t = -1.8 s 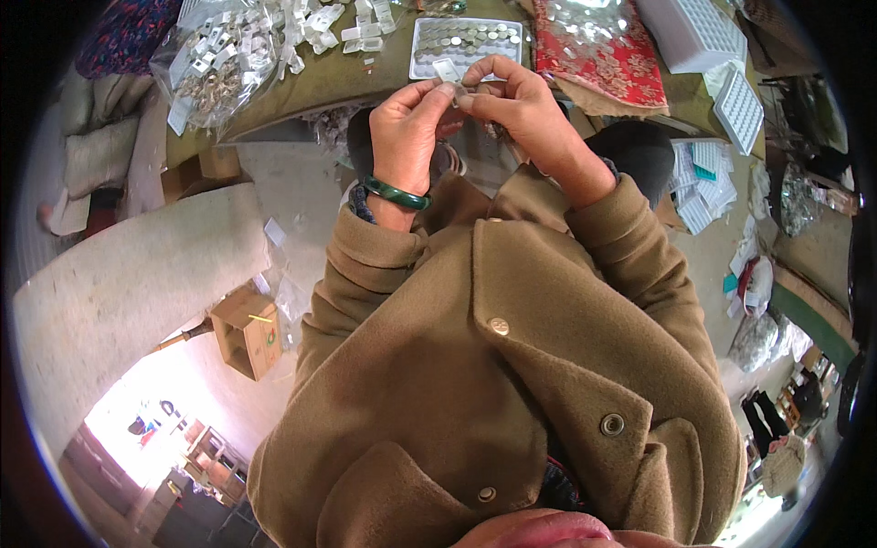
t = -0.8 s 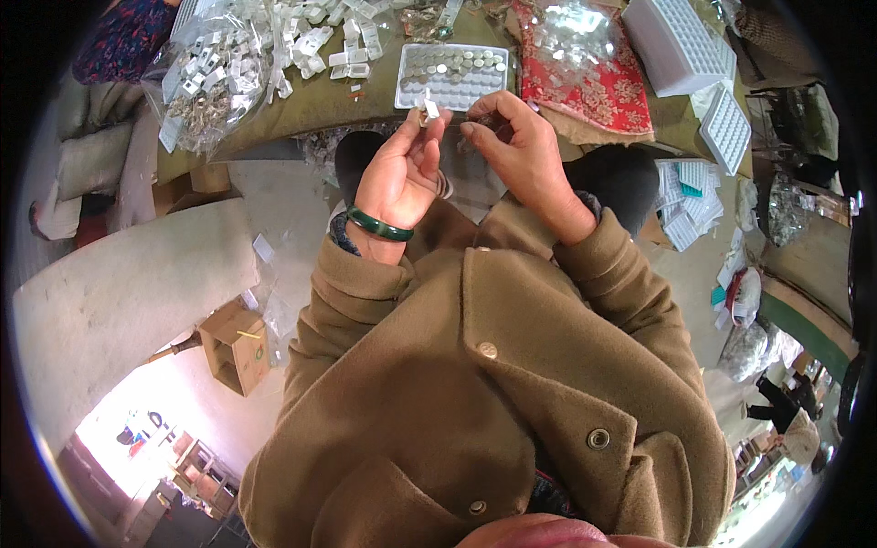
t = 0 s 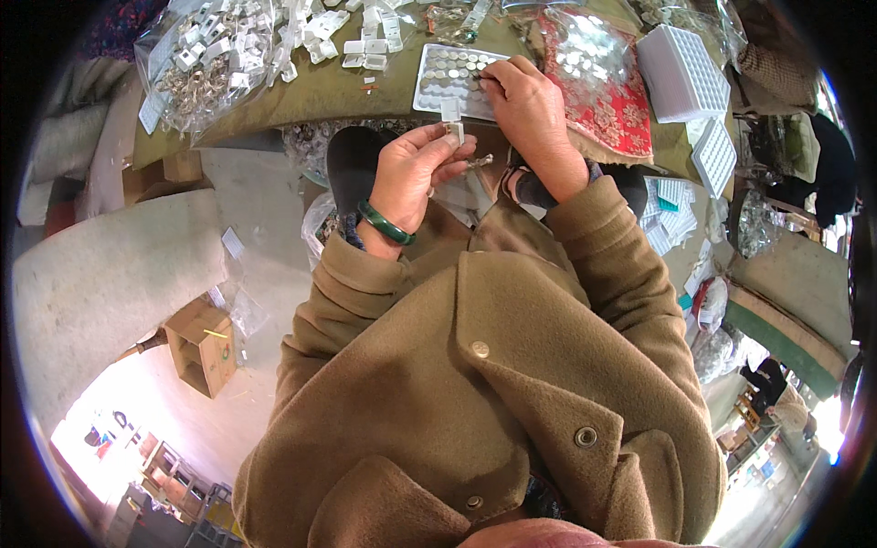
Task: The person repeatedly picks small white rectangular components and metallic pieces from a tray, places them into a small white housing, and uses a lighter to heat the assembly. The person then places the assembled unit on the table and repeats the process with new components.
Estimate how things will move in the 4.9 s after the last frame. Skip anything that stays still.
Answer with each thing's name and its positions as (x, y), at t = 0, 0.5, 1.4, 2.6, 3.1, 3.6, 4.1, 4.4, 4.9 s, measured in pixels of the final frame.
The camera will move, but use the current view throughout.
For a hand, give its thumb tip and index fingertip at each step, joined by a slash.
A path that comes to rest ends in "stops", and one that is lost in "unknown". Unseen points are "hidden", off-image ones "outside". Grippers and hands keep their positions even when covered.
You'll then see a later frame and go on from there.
small white housing with LED string: (454, 126) (449, 119) (442, 113) (428, 94) (415, 104) (445, 119) (446, 125) (450, 106) (470, 129)
left hand: (448, 136)/(458, 129) (442, 129)/(452, 123) (434, 125)/(445, 115) (419, 112)/(424, 104) (412, 116)/(423, 111) (440, 128)/(451, 119) (445, 133)/(448, 114) (440, 129)/(452, 114) (446, 133)/(465, 134)
right hand: (487, 81)/(489, 77) (490, 81)/(488, 70) (462, 121)/(465, 104) (446, 95)/(444, 87) (452, 84)/(448, 77) (460, 117)/(460, 109) (462, 122)/(465, 109) (458, 107)/(461, 101) (471, 117)/(447, 126)

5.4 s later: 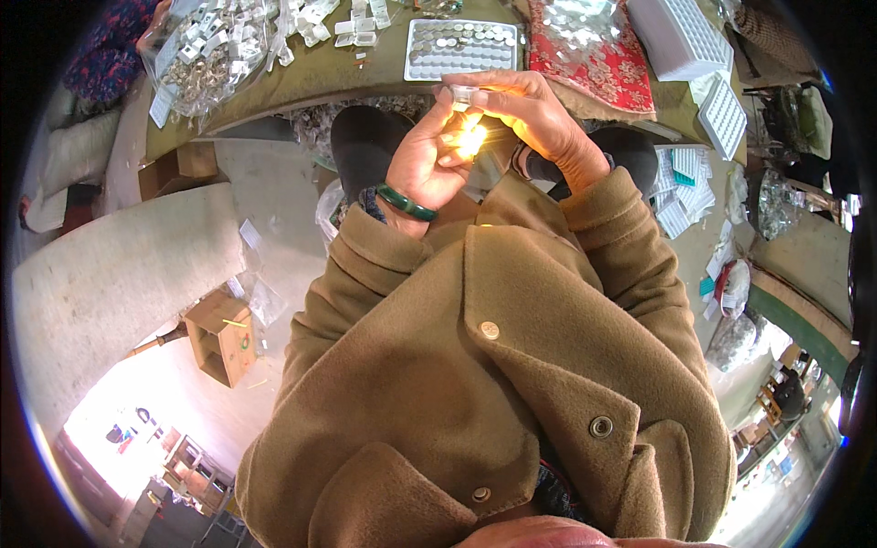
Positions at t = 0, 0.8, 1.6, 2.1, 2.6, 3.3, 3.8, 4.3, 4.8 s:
small white housing with LED string: (462, 97) (508, 117) (525, 113) (525, 118) (523, 97) (481, 90) (482, 96) (472, 95) (470, 88)
left hand: (439, 90)/(461, 97) (493, 103)/(507, 120) (526, 113)/(540, 121) (514, 106)/(537, 119) (503, 91)/(531, 97) (466, 89)/(484, 84) (456, 86)/(485, 103) (457, 88)/(473, 101) (462, 84)/(472, 97)
right hand: (471, 97)/(448, 86) (510, 130)/(506, 104) (604, 68)/(608, 66) (620, 63)/(620, 61) (603, 75)/(598, 69) (513, 79)/(509, 71) (500, 95)/(500, 86) (493, 97)/(494, 90) (492, 88)/(484, 77)

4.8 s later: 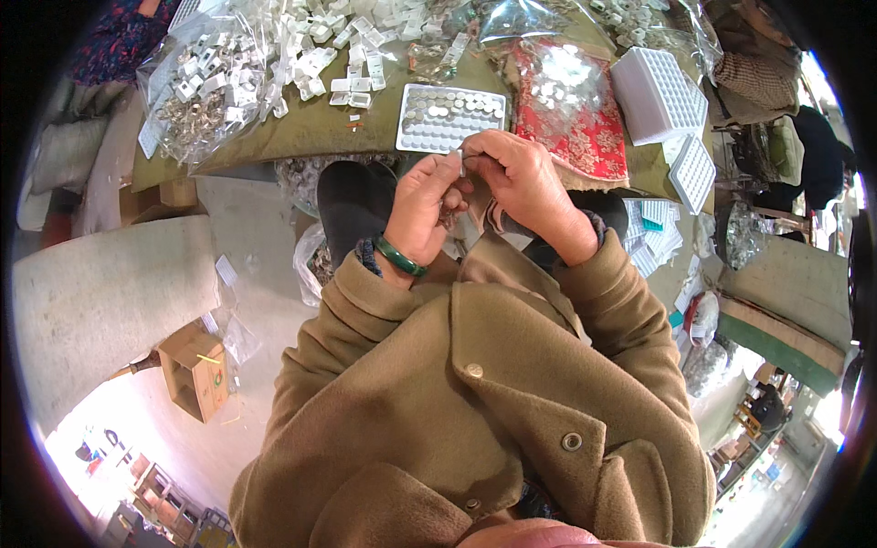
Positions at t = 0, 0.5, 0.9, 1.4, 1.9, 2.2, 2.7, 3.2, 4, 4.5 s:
small white housing with LED string: (459, 162) (420, 151) (409, 155) hidden hidden hidden hidden hidden hidden hidden
green circuit board with LED wire: hidden hidden (442, 40) (417, 96) (435, 141) (445, 130) (457, 128) (455, 126) (457, 132) (434, 144)
left hand: (452, 157)/(459, 169) (413, 131)/(431, 132) (406, 130)/(417, 133) (387, 104)/(406, 99) (403, 117)/(421, 102) (443, 128)/(448, 107) (430, 140)/(444, 151) (447, 143)/(445, 135) (424, 157)/(431, 149) (338, 92)/(334, 80)
right hand: (479, 162)/(473, 152) (450, 54)/(448, 51) (448, 38)/(447, 32) (438, 101)/(431, 93) (453, 128)/(448, 128) (459, 126)/(450, 116) (471, 128)/(460, 107) (459, 133)/(458, 129) (459, 134)/(461, 130) (434, 157)/(438, 156)

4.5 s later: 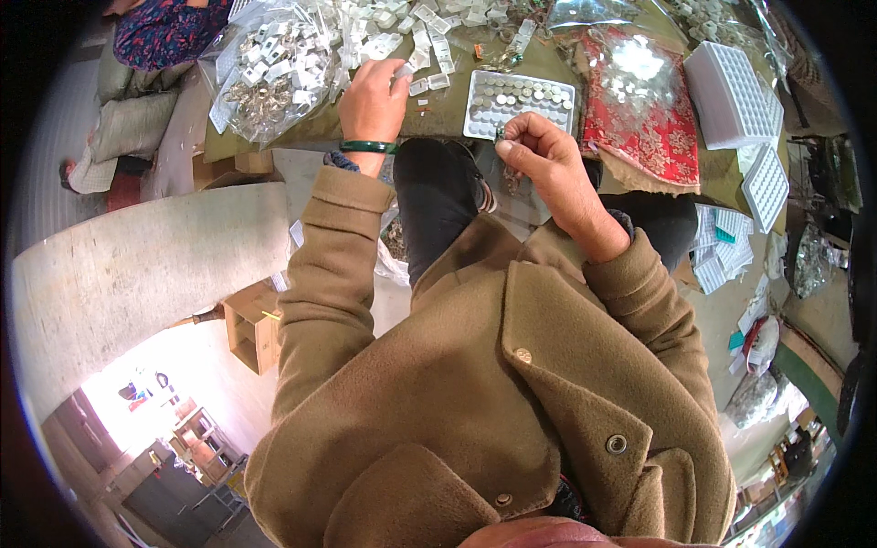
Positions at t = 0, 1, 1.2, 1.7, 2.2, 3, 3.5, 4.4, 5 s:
white button-battery tray: (521, 107) (521, 107) (521, 107) (521, 107) (521, 107) (521, 107) (514, 112) (497, 114) (493, 113)
small white hinged housing: hidden (491, 106) (495, 105) (497, 123) (483, 130) (492, 143) (501, 140) (495, 130) (494, 132)
left hand: (407, 76)/(402, 64) (483, 134)/(481, 108) (487, 138)/(485, 113) (494, 131)/(493, 123) (470, 130)/(484, 122) (487, 148)/(499, 143) (500, 149)/(511, 144) (493, 143)/(504, 136) unknown
right hand: (499, 146)/(504, 145) (506, 140)/(501, 141) (504, 136)/(502, 138) (515, 154)/(511, 131) (513, 154)/(520, 149) (582, 127)/(585, 122) (563, 123)/(553, 103) (551, 108)/(552, 94) (527, 119)/(524, 109)

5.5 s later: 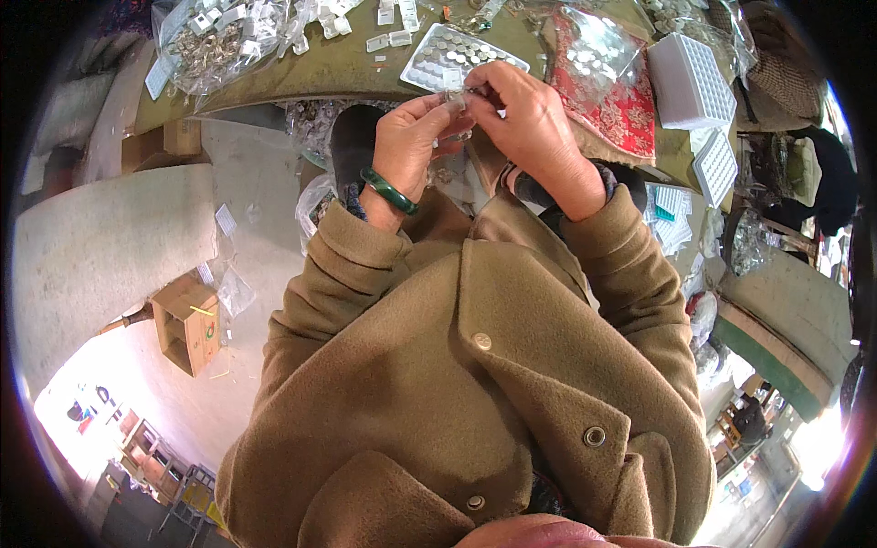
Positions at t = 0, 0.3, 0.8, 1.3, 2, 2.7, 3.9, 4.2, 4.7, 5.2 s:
small white hinged housing: (455, 93) (456, 102) (455, 99) (455, 95) (462, 106) (478, 106) (510, 144) (524, 145) (537, 138) (535, 123)
left hand: (451, 104)/(462, 98) (452, 110)/(461, 98) (445, 100)/(456, 103) (450, 103)/(462, 101) (463, 117)/(465, 103) (455, 105)/(475, 105) (495, 130)/(503, 143) (521, 147)/(534, 148) (538, 138)/(546, 144) (518, 113)/(541, 123)
right hand: (476, 99)/(479, 86) (474, 107)/(471, 97) (505, 76)/(504, 67) (490, 89)/(494, 72) (478, 111)/(483, 97) (480, 92)/(459, 104) (510, 153)/(509, 125) (589, 146)/(589, 131) (611, 117)/(617, 114) (597, 119)/(587, 110)

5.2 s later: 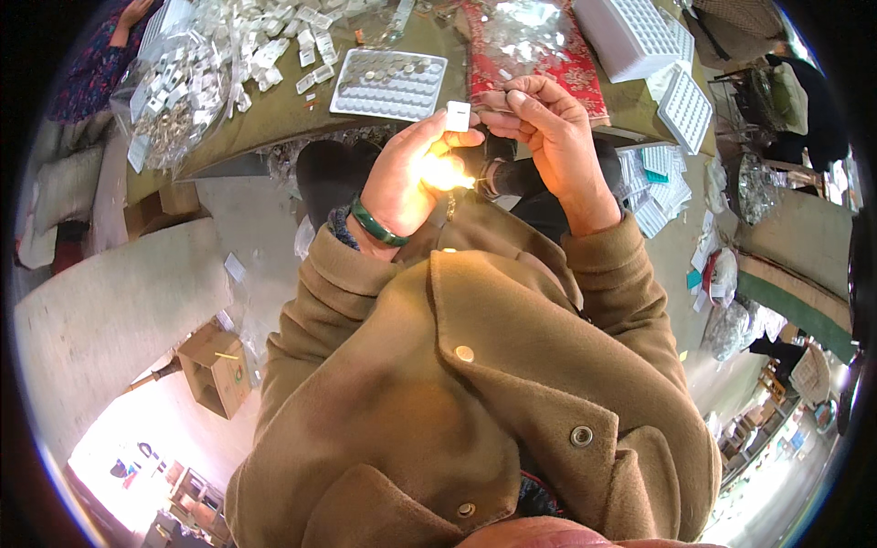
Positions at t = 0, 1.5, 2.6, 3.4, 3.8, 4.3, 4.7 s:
small white hinged housing: (458, 116) (427, 112) (428, 101) (170, 65) hidden hidden hidden
left hand: (435, 112)/(467, 115) (409, 108)/(428, 119) (416, 99)/(423, 110) (181, 62)/(172, 50) (180, 66)/(166, 50) (162, 69)/(145, 67) (227, 78)/(233, 64)
right hand: (518, 93)/(507, 87) (448, 109)/(444, 104) (444, 99)/(441, 95) (496, 83)/(487, 74) (541, 61)/(539, 56) (499, 30)/(499, 23) (410, 34)/(410, 27)

